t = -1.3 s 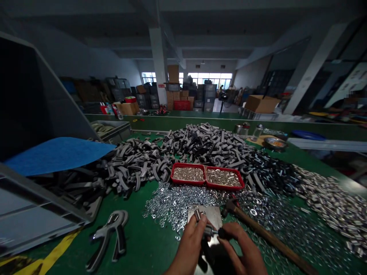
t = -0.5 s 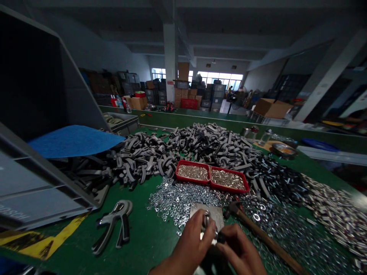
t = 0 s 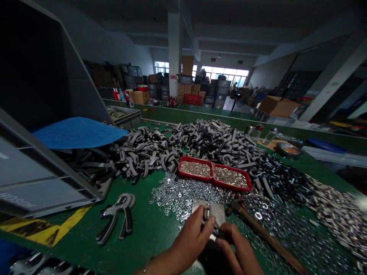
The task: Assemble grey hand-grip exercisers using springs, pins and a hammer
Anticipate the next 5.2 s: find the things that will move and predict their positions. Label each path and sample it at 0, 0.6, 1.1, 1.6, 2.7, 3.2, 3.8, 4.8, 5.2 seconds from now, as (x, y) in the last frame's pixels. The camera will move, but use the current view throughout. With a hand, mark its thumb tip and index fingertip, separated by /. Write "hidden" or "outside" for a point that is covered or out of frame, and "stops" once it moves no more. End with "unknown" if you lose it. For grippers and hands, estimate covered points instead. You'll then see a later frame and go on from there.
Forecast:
grey grip handle with spring and black knob: (210, 226) (203, 232) (200, 231) (207, 231) (217, 221) (207, 214) stops
wooden-handled hammer: (263, 233) (263, 233) (263, 233) (263, 233) (263, 233) (255, 226) (261, 249) (238, 232) (235, 232)
left hand: (212, 217)/(212, 220) (207, 226)/(206, 230) (204, 224)/(203, 231) (209, 225)/(211, 226) (212, 230)/(220, 224) (227, 176)/(226, 173) (222, 179)/(221, 182) (192, 188)/(192, 188) (203, 197)/(201, 200)
right hand: (218, 236)/(216, 240) (213, 231)/(206, 270) (205, 247)/(204, 253) (214, 234)/(207, 258) (214, 206)/(212, 207) (259, 232)/(256, 225) (271, 262)/(269, 248) (241, 234)/(239, 240) (239, 234)/(236, 240)

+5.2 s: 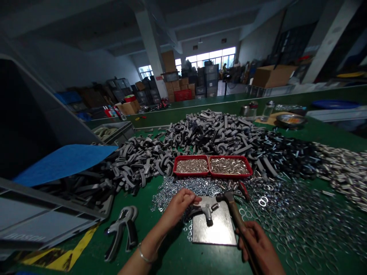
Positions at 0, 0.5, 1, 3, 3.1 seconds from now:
grey grip handle with spring and black knob: (205, 210) (207, 211) (209, 217) hidden hidden
grey hooked grip handle: hidden hidden hidden (181, 139) (168, 140)
wooden-handled hammer: (239, 223) (240, 224) (240, 223) (243, 215) (243, 215)
left hand: (195, 195)/(195, 199) (208, 203)/(206, 205) (211, 206)/(209, 208) (181, 135)/(183, 138) (155, 135)/(165, 135)
right hand: (241, 226)/(241, 231) (241, 226)/(241, 229) (242, 228)/(242, 228) (220, 213)/(216, 215) (221, 222)/(216, 223)

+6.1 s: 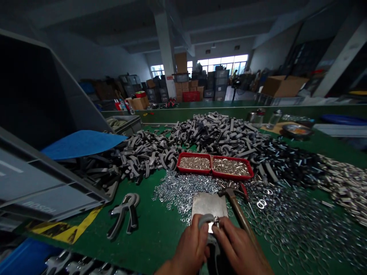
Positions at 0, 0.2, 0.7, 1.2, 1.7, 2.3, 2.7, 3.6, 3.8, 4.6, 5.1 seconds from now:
grey grip handle with spring and black knob: (216, 229) (223, 237) (219, 221) (215, 219) (212, 218) (212, 218) (213, 219) (217, 220) (211, 220) (210, 214) (204, 211)
grey hooked grip handle: (203, 224) (211, 237) (215, 201) (209, 205) (202, 208) (202, 208) (211, 202) (210, 202) (211, 202) (221, 215) (214, 218)
wooden-handled hammer: (241, 216) (241, 216) (241, 216) (241, 216) (241, 216) (241, 216) (241, 216) (246, 222) (234, 229) (252, 232) (252, 232)
red-handled screwdriver: (245, 192) (245, 192) (245, 192) (245, 192) (245, 192) (245, 192) (245, 192) (245, 192) (245, 192) (245, 192) (226, 194)
left hand: (208, 224)/(210, 224) (221, 257)/(217, 233) (217, 208)/(210, 200) (221, 163)/(224, 165) (216, 163)/(221, 164) (196, 193)/(195, 197) (209, 204)/(209, 207) (213, 228)/(216, 210) (209, 227)/(208, 202) (211, 222)/(209, 205) (205, 216)/(206, 206)
right hand: (216, 228)/(213, 233) (217, 237)/(209, 234) (234, 181)/(231, 182) (226, 165)/(227, 163) (228, 184)/(228, 189) (222, 198)/(221, 203) (221, 200)/(222, 206) (243, 220)/(241, 221) (236, 225)/(233, 227) (237, 189)/(243, 195) (222, 191)/(221, 194)

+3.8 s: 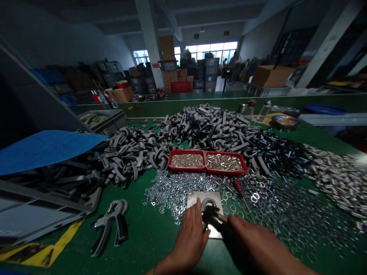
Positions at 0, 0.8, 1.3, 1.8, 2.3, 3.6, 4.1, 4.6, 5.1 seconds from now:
grey grip handle with spring and black knob: (206, 222) (205, 215) (199, 213) stops
grey hooked grip handle: (205, 203) (217, 216) (210, 220) (210, 223) (210, 221) (212, 220) (209, 215) stops
wooden-handled hammer: (229, 227) (248, 228) stops
red-handled screwdriver: (240, 189) (239, 188) (220, 194) (215, 198) (221, 179) (228, 177) hidden hidden hidden
left hand: (204, 229)/(202, 203) (206, 224)/(203, 206) (200, 218)/(200, 207) (201, 218)/(200, 206) (201, 220)/(200, 208) (203, 222)/(200, 208) (184, 160)/(182, 157) (181, 162)/(179, 160) (182, 162)/(180, 158)
right hand: (233, 227)/(229, 228) (231, 186)/(237, 191) (217, 191)/(216, 195) (207, 199)/(207, 201) (214, 177)/(214, 180) (221, 182)/(214, 186) (207, 163)/(208, 167) (192, 163)/(193, 159) (191, 159)/(192, 155)

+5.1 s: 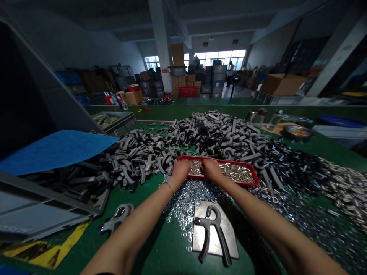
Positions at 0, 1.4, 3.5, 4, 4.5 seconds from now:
grey grip handle with spring and black knob: (206, 225) (207, 235) (206, 225) (205, 225) (207, 230)
wooden-handled hammer: (260, 244) (260, 244) hidden hidden (248, 230)
left hand: (191, 168)/(188, 164) (209, 232)/(214, 222) (208, 203)/(210, 206) (210, 202)/(211, 207) (212, 210)/(213, 213)
right hand: (199, 166)/(201, 162) (218, 222)/(218, 227) unknown

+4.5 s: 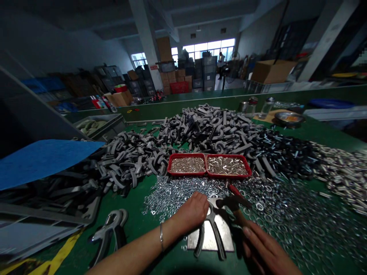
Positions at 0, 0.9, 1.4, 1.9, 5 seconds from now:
wooden-handled hammer: (242, 222) (225, 203) (229, 227) (241, 226) (245, 243)
left hand: (206, 206)/(206, 209) (195, 216)/(197, 216) (196, 220)/(196, 218) (92, 235)/(98, 228) (193, 218)/(194, 204)
right hand: (245, 228)/(236, 225) (221, 204)/(221, 211) (231, 238)/(231, 244) (248, 210)/(237, 203) (208, 211)/(209, 206)

